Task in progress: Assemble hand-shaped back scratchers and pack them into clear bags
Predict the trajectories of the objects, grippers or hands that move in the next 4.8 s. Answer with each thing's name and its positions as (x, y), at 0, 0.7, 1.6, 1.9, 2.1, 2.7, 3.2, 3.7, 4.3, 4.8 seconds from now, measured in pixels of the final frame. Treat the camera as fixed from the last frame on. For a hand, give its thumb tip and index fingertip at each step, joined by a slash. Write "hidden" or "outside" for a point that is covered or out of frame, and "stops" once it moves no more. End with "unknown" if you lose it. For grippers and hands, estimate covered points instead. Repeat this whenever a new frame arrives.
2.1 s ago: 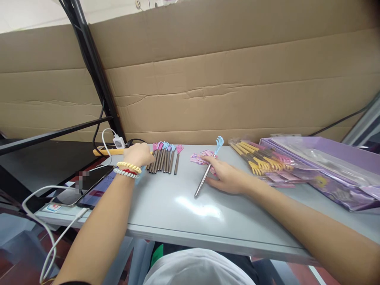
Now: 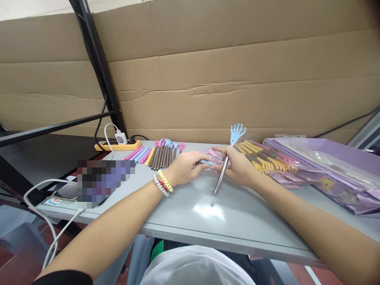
blue-claw metal back scratcher: (227, 160) (225, 158) (227, 158) (226, 156) (224, 155) (225, 154) (224, 157) (223, 158) (222, 158) (219, 155)
light blue handle grip: (205, 162) (206, 164) (202, 168) (199, 166) (194, 164) hidden hidden hidden hidden hidden
left hand: (208, 165)/(210, 162) (209, 168)/(204, 167) (211, 170)/(209, 169) (206, 166)/(203, 166) (198, 163)/(198, 161) (201, 165)/(197, 164) (202, 167)/(198, 168) (203, 167)/(197, 168) (201, 167)/(196, 169) (195, 161)/(191, 164)
right hand: (213, 166)/(218, 159) (215, 169)/(222, 158) (218, 158)/(226, 158) (217, 160)/(225, 157) (216, 161)/(221, 157) (218, 158)/(221, 158) (218, 159)/(219, 160) (216, 162)/(217, 160) (215, 162)/(215, 161) (221, 156)/(222, 157)

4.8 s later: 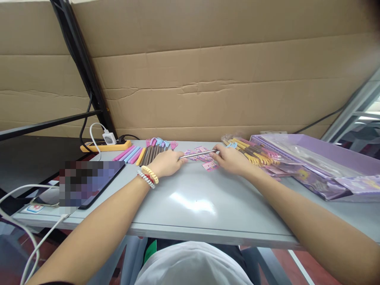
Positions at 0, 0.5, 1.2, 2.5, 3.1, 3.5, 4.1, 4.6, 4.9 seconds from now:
blue-claw metal back scratcher: (209, 152) (207, 156) (207, 157) (207, 156) (208, 156) (208, 156) (205, 155) (206, 159) (204, 160)
left hand: (186, 159)/(182, 162) (186, 165)/(179, 168) (186, 167)/(179, 169) (179, 162)/(172, 165) (177, 162)/(171, 165) (179, 162)/(173, 166) (172, 159)/(169, 163) stops
right hand: (211, 154)/(212, 154) (209, 157)/(211, 158) (206, 160)/(211, 160) (209, 157)/(212, 159) (209, 157)/(212, 160) (207, 157)/(210, 160) (219, 147)/(219, 149) (214, 153)/(227, 163) (211, 154)/(223, 164)

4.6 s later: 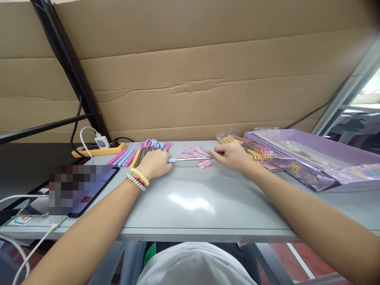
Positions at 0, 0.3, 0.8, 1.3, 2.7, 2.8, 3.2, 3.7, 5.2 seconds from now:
blue-claw metal back scratcher: (201, 158) (199, 160) (199, 158) (198, 161) (198, 162) (198, 163) (198, 165) (197, 169) (197, 153)
light blue handle grip: (170, 160) (170, 161) (170, 161) (171, 163) (171, 165) (172, 165) (175, 167) (182, 170) hidden
left hand: (169, 162)/(166, 166) (168, 162)/(164, 166) (177, 165)/(166, 171) (176, 165)/(166, 171) (170, 166)/(165, 171) (170, 166)/(166, 171) (171, 169)/(168, 172) (177, 171)/(174, 175) (189, 157)/(186, 161)
right hand: (208, 151)/(222, 162) (205, 153)/(218, 162) (206, 158)/(214, 157) (204, 159)/(221, 161) (204, 156)/(221, 163) (205, 155)/(222, 162) (204, 156)/(218, 167) (196, 160)/(215, 169) (209, 158)/(210, 153)

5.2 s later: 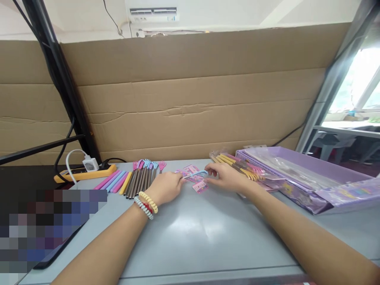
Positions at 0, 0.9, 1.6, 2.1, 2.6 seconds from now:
small pink label card: (199, 186) (199, 186) (203, 189) (204, 190) (203, 178)
right hand: (204, 180)/(205, 174) (199, 194)/(201, 186) (200, 194)/(206, 188) (202, 197)/(211, 192) (205, 178)/(199, 171)

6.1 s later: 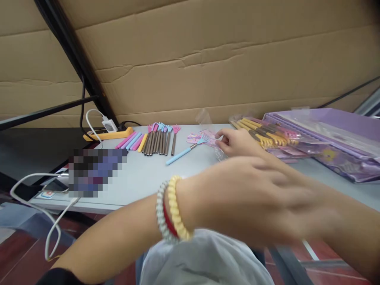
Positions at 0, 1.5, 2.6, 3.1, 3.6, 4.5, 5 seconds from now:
blue-claw metal back scratcher: (194, 146) (219, 134) (234, 130) (212, 146) (218, 147) (221, 128) (232, 128)
light blue handle grip: (178, 157) (192, 171) hidden hidden hidden hidden (239, 159)
long clear plastic bag: (213, 139) hidden (220, 146) (216, 118) (230, 115) (167, 110) (158, 111)
left hand: (233, 189)/(233, 187) (213, 145)/(215, 127) (212, 153)/(203, 161) (213, 146)/(216, 144) (217, 149)/(220, 150) (199, 123)/(203, 130) (216, 135)/(212, 134)
right hand: (218, 142)/(215, 140) (210, 135)/(205, 141) (238, 143)/(237, 143) (214, 150)/(201, 148) (211, 158)/(206, 157) (214, 135)/(218, 142) (215, 135)/(221, 126)

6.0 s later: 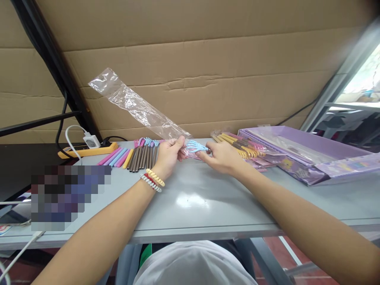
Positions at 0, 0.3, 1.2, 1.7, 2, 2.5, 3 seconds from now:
blue-claw metal back scratcher: (206, 150) (209, 149) (208, 149) (208, 149) (207, 150) (206, 147) (217, 143)
long clear plastic bag: (140, 108) (134, 122) (144, 134) (156, 154) (156, 162) (154, 155) (183, 147)
left hand: (187, 135)/(185, 148) (191, 139)/(191, 150) (195, 142)/(200, 154) (191, 140)/(193, 152) (198, 146)/(201, 158) (191, 141)/(188, 154) (204, 153)/(201, 172)
right hand: (198, 152)/(209, 157) (200, 150)/(211, 156) (202, 150)/(209, 158) (200, 150)/(209, 159) (200, 151)/(209, 159) (197, 147)/(206, 156) (203, 145)/(205, 150)

